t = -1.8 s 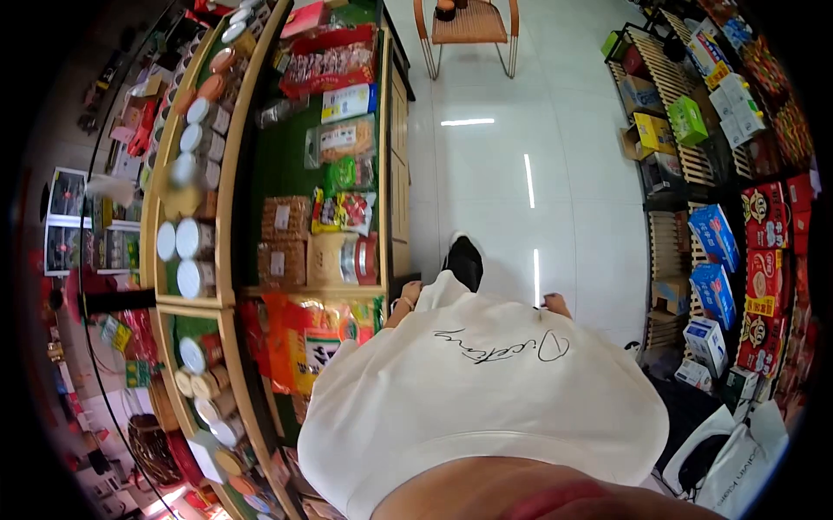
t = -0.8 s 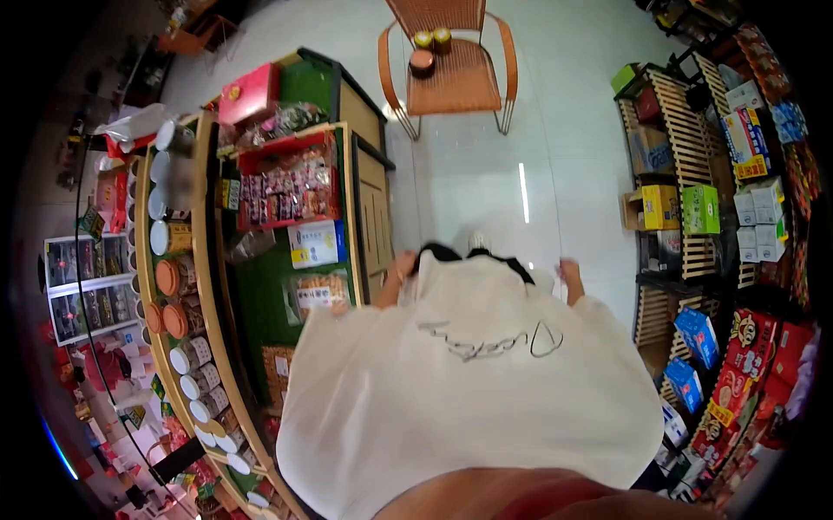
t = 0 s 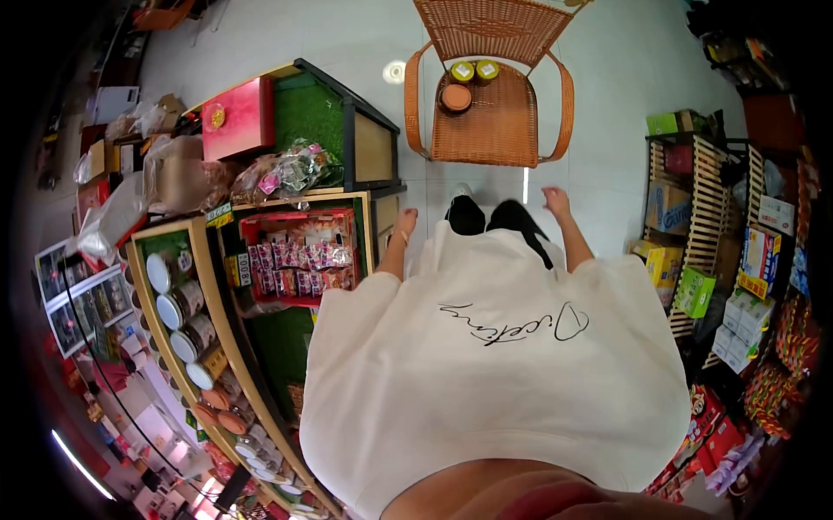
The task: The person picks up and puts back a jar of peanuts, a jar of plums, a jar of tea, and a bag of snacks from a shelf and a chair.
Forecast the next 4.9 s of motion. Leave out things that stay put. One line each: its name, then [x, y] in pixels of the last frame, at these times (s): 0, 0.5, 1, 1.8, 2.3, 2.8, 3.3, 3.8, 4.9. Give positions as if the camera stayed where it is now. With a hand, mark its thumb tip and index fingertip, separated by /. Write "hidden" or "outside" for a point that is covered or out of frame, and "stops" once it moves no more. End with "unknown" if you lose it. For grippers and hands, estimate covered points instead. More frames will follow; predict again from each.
yellow-lidded jar of preserved plums: [487, 73] [487, 73] [484, 79] [511, 120] [494, 277] [510, 420] [452, 450] [440, 474] outside
left hand: [415, 208]/[415, 211] [468, 140]/[463, 138] [490, 95]/[483, 91] [509, 130]/[487, 108] [503, 269]/[478, 270] [520, 402]/[506, 419] [466, 444]/[458, 449] [437, 476]/[439, 478] outside
right hand: [543, 188]/[542, 190] [511, 106]/[510, 102] [484, 77]/[477, 61] [515, 108]/[482, 76] [526, 316]/[470, 332] [539, 441]/[489, 457] [471, 480]/[439, 481] [449, 494]/[430, 497] outside

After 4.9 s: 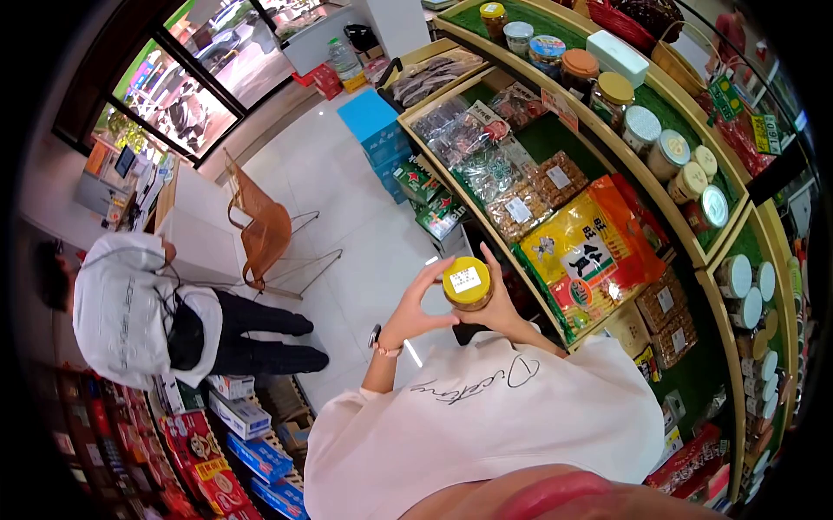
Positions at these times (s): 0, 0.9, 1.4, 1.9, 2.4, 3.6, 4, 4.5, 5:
yellow-lidded jar of preserved plums: [467, 285] [414, 69] outside [512, 6] [522, 13] [508, 3] hidden hidden hidden
left hand: [458, 321]/[452, 263] [406, 72]/[415, 53] outside [517, 10]/[507, 1] [518, 1]/[521, 10] [503, 200]/[501, 204] [530, 377]/[529, 379] [563, 383]/[561, 377] [597, 491]/[595, 486]
right hand: [456, 313]/[483, 248] [397, 90]/[438, 52] outside [489, 34]/[500, 11] [488, 31]/[492, 8] [458, 342]/[467, 344] [438, 426]/[439, 429] [452, 435]/[452, 435] [518, 513]/[516, 510]

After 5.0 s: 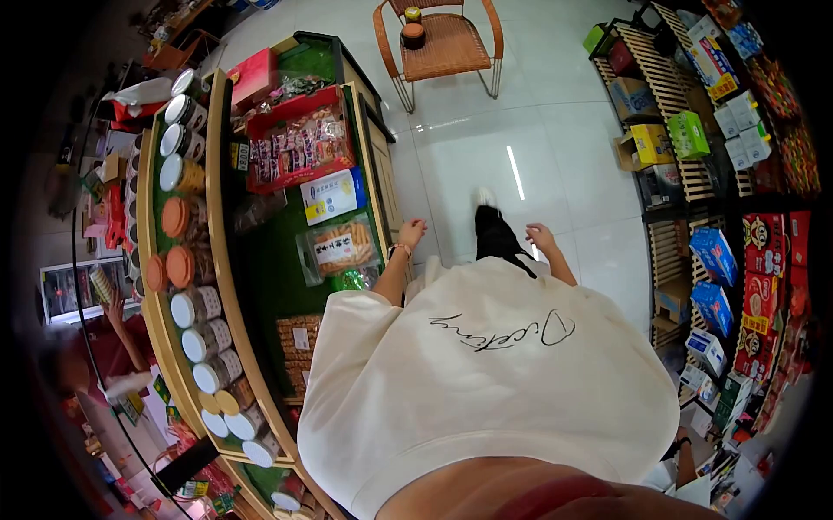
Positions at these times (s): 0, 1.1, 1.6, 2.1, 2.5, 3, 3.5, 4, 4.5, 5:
yellow-lidded jar of preserved plums: [413, 16] [413, 16] [413, 16] [408, 16] outside outside outside outside [528, 35] [620, 182]
left hand: [424, 220]/[424, 221] [406, 74]/[408, 78] [394, 28]/[392, 33] [403, 25]/[400, 27] [407, 8]/[401, 4] outside outside outside [570, 5]/[556, 61] [660, 140]/[647, 213]
right hand: [525, 229]/[524, 228] [449, 50]/[449, 52] [408, 12]/[412, 10] [406, 16]/[401, 10] outside outside outside outside outside/[528, 34] [623, 136]/[629, 191]

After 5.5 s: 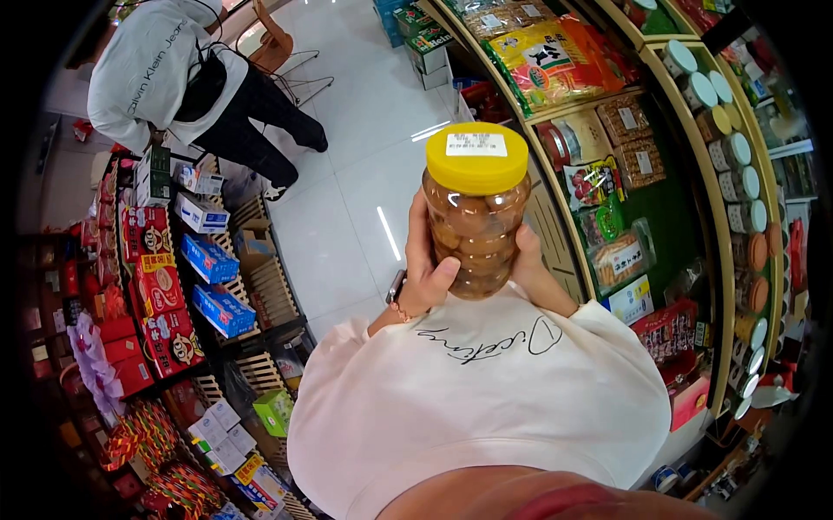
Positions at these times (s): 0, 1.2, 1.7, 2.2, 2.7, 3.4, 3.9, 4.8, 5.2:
yellow-lidded jar of preserved plums: [475, 208] outside outside outside hidden outside stops
left hand: [455, 266]/[432, 184] outside outside outside unknown
right hand: [522, 229]/[462, 201] outside outside outside outside [461, 67]/[458, 73] [473, 27]/[472, 32] [468, 43]/[469, 49] [450, 80]/[450, 88]

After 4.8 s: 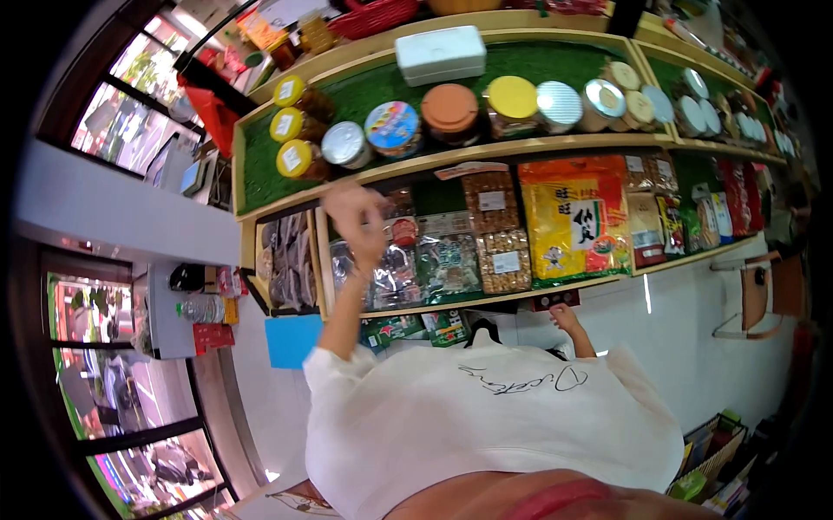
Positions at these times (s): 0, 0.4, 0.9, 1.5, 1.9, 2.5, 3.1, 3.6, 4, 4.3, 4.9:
dark tea jar with orange lid: [760, 276] [760, 276] [760, 276] [760, 276] [760, 276] [760, 276] [760, 276] [760, 276] [760, 279] [770, 279] [796, 281]
left hand: [373, 203]/[378, 200] [592, 343]/[592, 341] [635, 321]/[632, 322] [682, 308]/[676, 306] [723, 297]/[718, 297] [750, 282]/[746, 283] [756, 276]/[753, 275] [767, 281]/[771, 279] [765, 282]/[769, 282] [775, 282]/[779, 275] [807, 288]/[807, 271]
right hand: [549, 309]/[551, 309] [611, 347]/[609, 346] [635, 425]/[631, 425] [661, 398]/[655, 402] [710, 373]/[706, 375] [744, 352]/[740, 353] [751, 332]/[747, 336] [772, 286]/[767, 286] [768, 290]/[764, 290] [775, 294]/[770, 293] [805, 282]/[800, 278]

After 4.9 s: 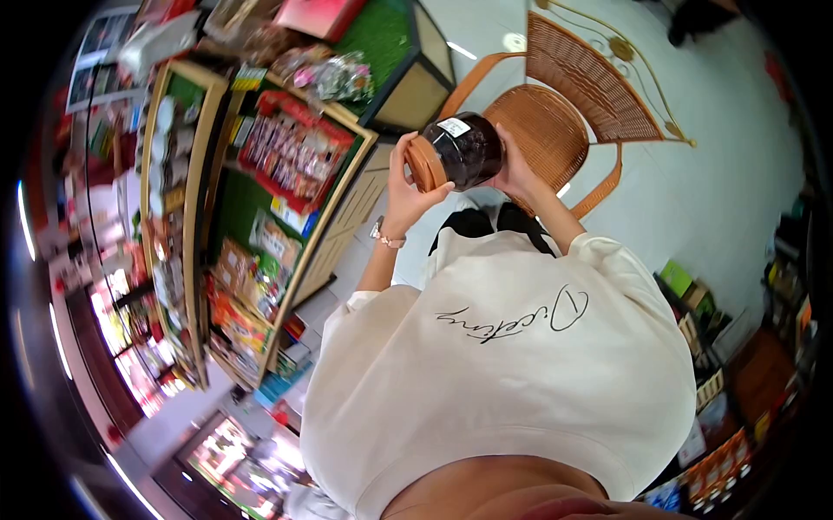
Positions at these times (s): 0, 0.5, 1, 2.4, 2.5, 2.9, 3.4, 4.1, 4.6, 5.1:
dark tea jar with orange lid: [457, 153] [354, 282] [335, 398] [285, 437] [280, 441] [263, 428] [238, 415] [221, 416] [194, 392] [194, 381]
left hand: [451, 186]/[418, 136] [350, 334]/[307, 311] [332, 433]/[304, 430] [278, 448]/[282, 444] [274, 451]/[278, 446] [261, 437]/[259, 436] [233, 427]/[230, 426] [219, 426]/[209, 423] [194, 397]/[189, 400] [195, 386]/[188, 387]
right hand: [498, 124]/[466, 132] [337, 268]/[337, 274] [307, 397]/[323, 401] [264, 440]/[267, 439] [263, 445]/[264, 443] [254, 438]/[249, 430] [228, 421]/[231, 412] [220, 424]/[213, 413] [232, 402]/[232, 398] [248, 393]/[251, 390]

